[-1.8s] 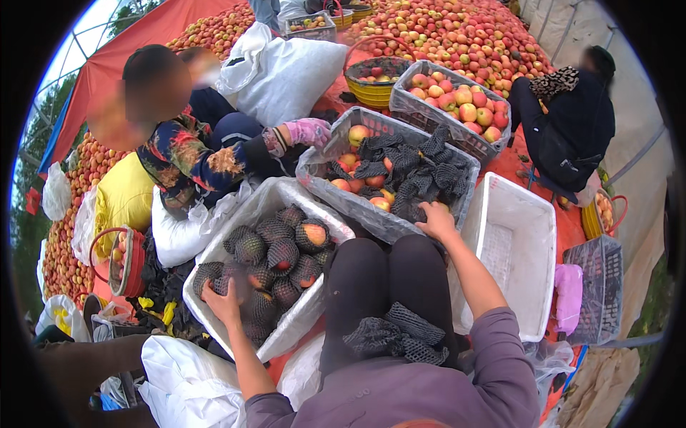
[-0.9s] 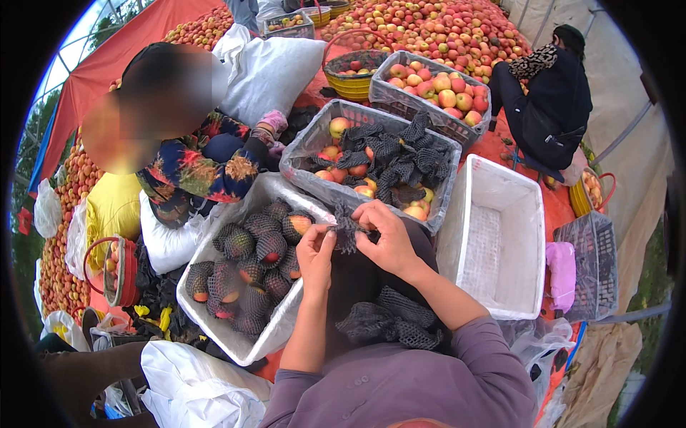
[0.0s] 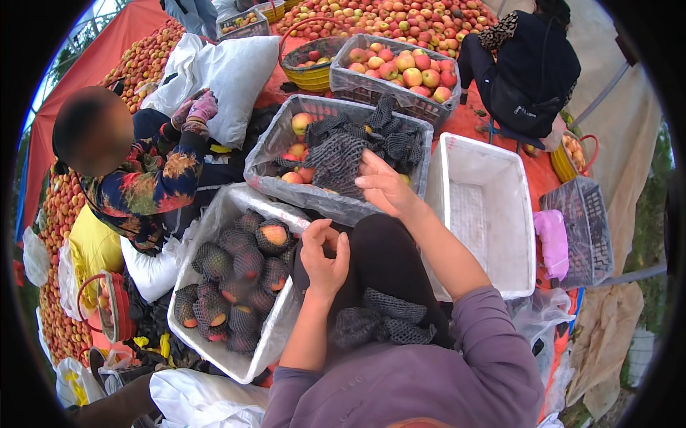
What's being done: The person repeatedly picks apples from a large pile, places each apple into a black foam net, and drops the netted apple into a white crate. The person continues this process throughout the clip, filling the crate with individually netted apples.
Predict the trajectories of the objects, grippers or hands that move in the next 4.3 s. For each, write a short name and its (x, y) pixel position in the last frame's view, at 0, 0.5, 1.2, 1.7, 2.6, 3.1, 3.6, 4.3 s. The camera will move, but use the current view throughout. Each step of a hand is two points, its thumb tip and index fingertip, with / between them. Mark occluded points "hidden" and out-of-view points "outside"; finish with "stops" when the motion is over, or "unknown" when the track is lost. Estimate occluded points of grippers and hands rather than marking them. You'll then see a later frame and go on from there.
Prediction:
yellow-red apple: (391, 204) (391, 204) (335, 231) (340, 266) (234, 220) (228, 215) stops
black foam net: (338, 163) (386, 187) (347, 196) (323, 241) (234, 215) (227, 213) stops
black foam net: hidden hidden hidden hidden hidden hidden (368, 159) (324, 232)
left hand: (340, 234)/(328, 225) (335, 229)/(333, 228) (299, 222)/(317, 208) (310, 266)/(305, 265) (221, 203)/(221, 209) (271, 267)/(265, 253) (345, 320)/(341, 304) (313, 253)/(310, 248)
right hand: (358, 184)/(342, 158) (394, 210)/(391, 196) (349, 254)/(340, 205) (365, 269)/(328, 230) (400, 181)/(402, 161) (364, 200)/(360, 195) (372, 176)/(373, 174) (335, 252)/(331, 244)

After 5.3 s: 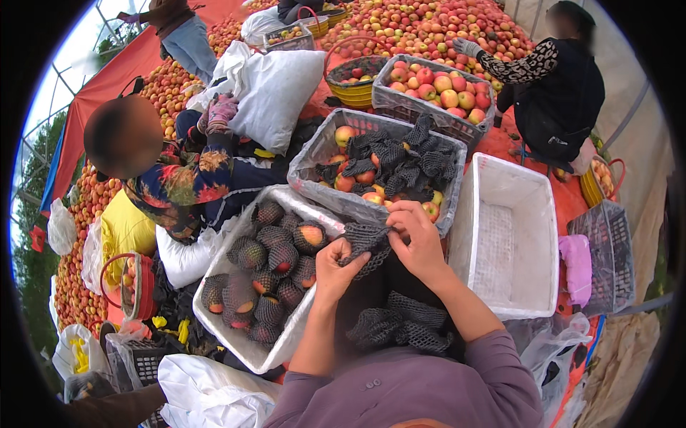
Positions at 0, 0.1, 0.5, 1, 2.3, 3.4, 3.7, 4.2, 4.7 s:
yellowish apple: (345, 136) (345, 136) (345, 136) (346, 133) (328, 237) (326, 272) (270, 218) (283, 209) (280, 213)
black foam net: (367, 244) (353, 244) (361, 210) (360, 125) (347, 205) (322, 271) (269, 217) (283, 208) (280, 212)
black foam net: hidden hidden hidden hidden hidden hidden hidden (397, 159) (377, 172)
left hand: (362, 251)/(338, 261) (348, 244)/(328, 256) (366, 242)/(353, 250) (391, 234)/(388, 235) (320, 249)/(309, 227) (299, 272)/(313, 253) (285, 226)/(259, 209) (290, 211)/(278, 198) (380, 184)/(374, 171)
right hand: (387, 238)/(386, 230) (383, 250)/(376, 245) (377, 220)/(365, 209) (349, 134)/(356, 128) (331, 241)/(333, 222) (329, 292)/(313, 265) (365, 249)/(357, 215) (395, 159)/(395, 154) (378, 195)/(380, 180)

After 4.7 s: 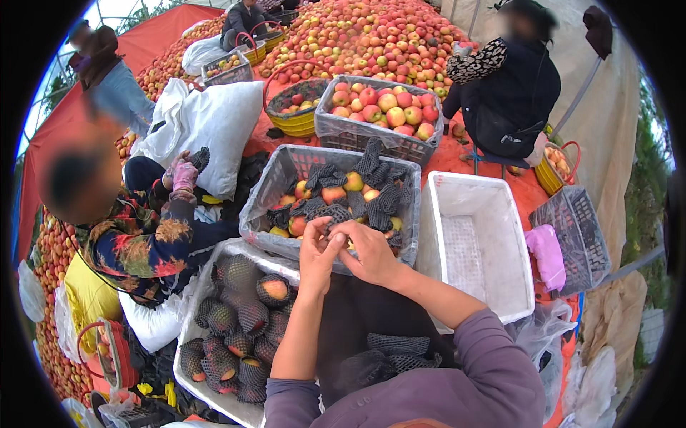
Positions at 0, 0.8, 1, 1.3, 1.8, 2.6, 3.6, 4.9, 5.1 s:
red-yellow apple: hidden (334, 195) (333, 197) (335, 200) (344, 224) (338, 340) (222, 316) (226, 325) (226, 325)
black foam net: (334, 223) (358, 184) (331, 182) (334, 180) (353, 197) (309, 338) (222, 314) (225, 323) (225, 323)
black foam net: hidden hidden hidden hidden hidden hidden (370, 234) (329, 262) (335, 260)
left hand: (340, 235)/(331, 220) (352, 280)/(343, 271) (359, 278)/(357, 276) (358, 281)/(358, 278) (339, 227)/(329, 213) (303, 328)/(310, 310) (242, 328)/(206, 308) (325, 274)/(315, 264) (345, 284)/(337, 268)
right hand: (339, 247)/(340, 232) (356, 197)/(358, 170) (331, 199)/(322, 190) (332, 200)/(328, 195) (352, 246)/(357, 205) (363, 336)/(317, 299) (373, 236)/(365, 227) (356, 270)/(350, 265) (352, 271)/(342, 258)

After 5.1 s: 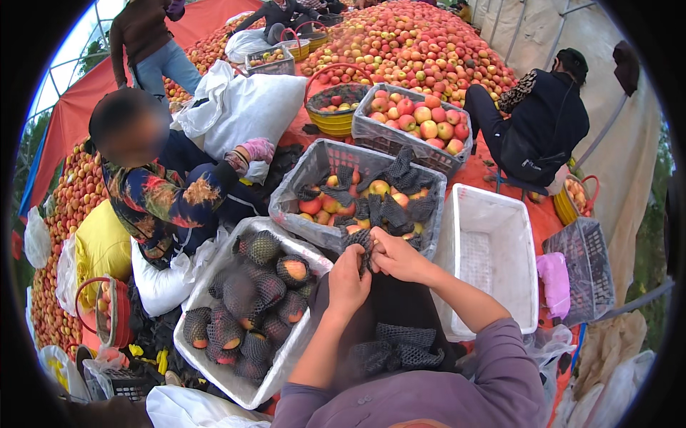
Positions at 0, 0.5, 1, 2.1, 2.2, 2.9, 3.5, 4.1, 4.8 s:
large red apple: (310, 204) (310, 204) (309, 205) (347, 279) (347, 282) (309, 296) (278, 260) (275, 266) (275, 266)
black foam net: (359, 244) (346, 230) (325, 195) (341, 245) (326, 256) (307, 292) (277, 257) (275, 262) (275, 262)
black foam net: hidden hidden hidden hidden hidden hidden (382, 224) (368, 241) (356, 257)
left hand: (365, 268)/(361, 251) (368, 263)/(361, 251) (378, 266)/(374, 249) (292, 274)/(313, 261) (297, 279)/(320, 265) (303, 292)/(287, 273) (272, 254)/(263, 246) (372, 252)/(359, 220) (347, 247)/(348, 240)
right hand: (373, 256)/(366, 243) (370, 216)/(353, 203) (318, 217)/(314, 207) (369, 289)/(347, 234) (372, 289)/(342, 242) (331, 310)/(312, 281) (386, 231)/(382, 220) (373, 242)/(375, 220) (364, 246)/(364, 235)

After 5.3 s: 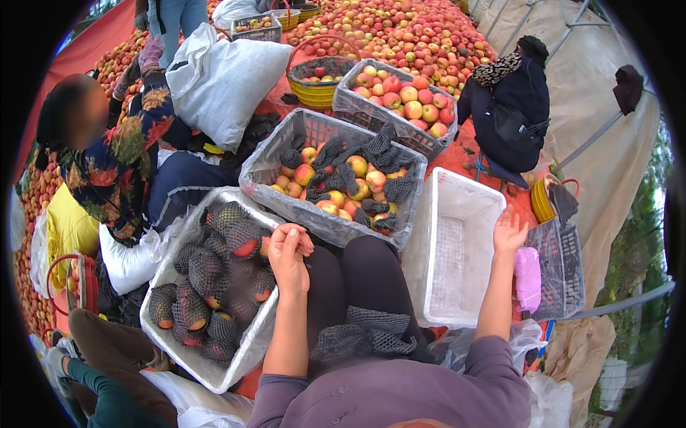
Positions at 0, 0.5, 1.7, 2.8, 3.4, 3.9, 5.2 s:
white foam crate: (212, 287) (212, 287) (212, 287) (214, 298) (207, 303) (203, 301) (209, 309)
yellowish apple: (229, 218) (229, 218) (229, 218) (230, 219) (228, 219) (233, 224) (227, 238)
black foam net: (229, 217) (229, 217) (229, 217) (230, 218) (228, 218) (233, 223) (227, 237)
red-yellow apple: (208, 274) (208, 274) (208, 274) (206, 274) (209, 272) (205, 274) (198, 288)
black foam net: (208, 272) (208, 272) (208, 272) (204, 272) (207, 270) (204, 273) (197, 286)
large red apple: (244, 240) (244, 240) (244, 240) (246, 240) (246, 236) (248, 245) (230, 270)
black foam net: (243, 236) (243, 236) (243, 236) (243, 238) (243, 234) (245, 242) (229, 266)
bunch of black foam nets: (364, 335) (382, 331) (366, 195) hidden hidden hidden hidden
left hand: (292, 228)/(299, 229) (363, 366)/(364, 326) (353, 200)/(353, 186) (172, 342)/(171, 345) (216, 369)/(208, 375) (202, 369)/(191, 373) (188, 370)/(181, 375)
right hand: (519, 213)/(514, 204) (385, 318)/(377, 310) (363, 214)/(364, 198) (289, 229)/(287, 219) (299, 238)/(301, 224) (305, 250)/(306, 244) (280, 231)/(291, 240)

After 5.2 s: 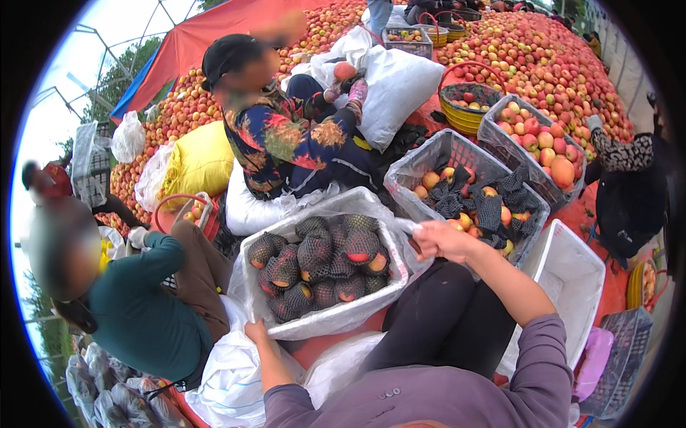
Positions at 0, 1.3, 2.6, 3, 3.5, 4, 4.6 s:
clear plastic liner bag: (322, 265) (333, 269) (324, 274) (327, 273) (332, 270) (330, 265) (333, 248)
red-yellow apple: (315, 254) (315, 254) (315, 254) (315, 254) (315, 254) (342, 247) hidden
black foam net: (315, 251) (315, 251) (315, 251) (315, 251) (315, 251) (341, 245) hidden
left hand: (263, 319)/(254, 320) (264, 333)/(260, 335) (198, 301)/(192, 310) (240, 310)/(208, 309) (287, 294)/(261, 262) (235, 279)/(238, 276) (198, 278)/(200, 272)
right hand: (415, 230)/(422, 241) (388, 161)/(381, 178) (372, 147)/(348, 154) (361, 222)/(340, 191) (352, 224)/(332, 185) (370, 180)/(362, 193) (379, 153)/(377, 165)

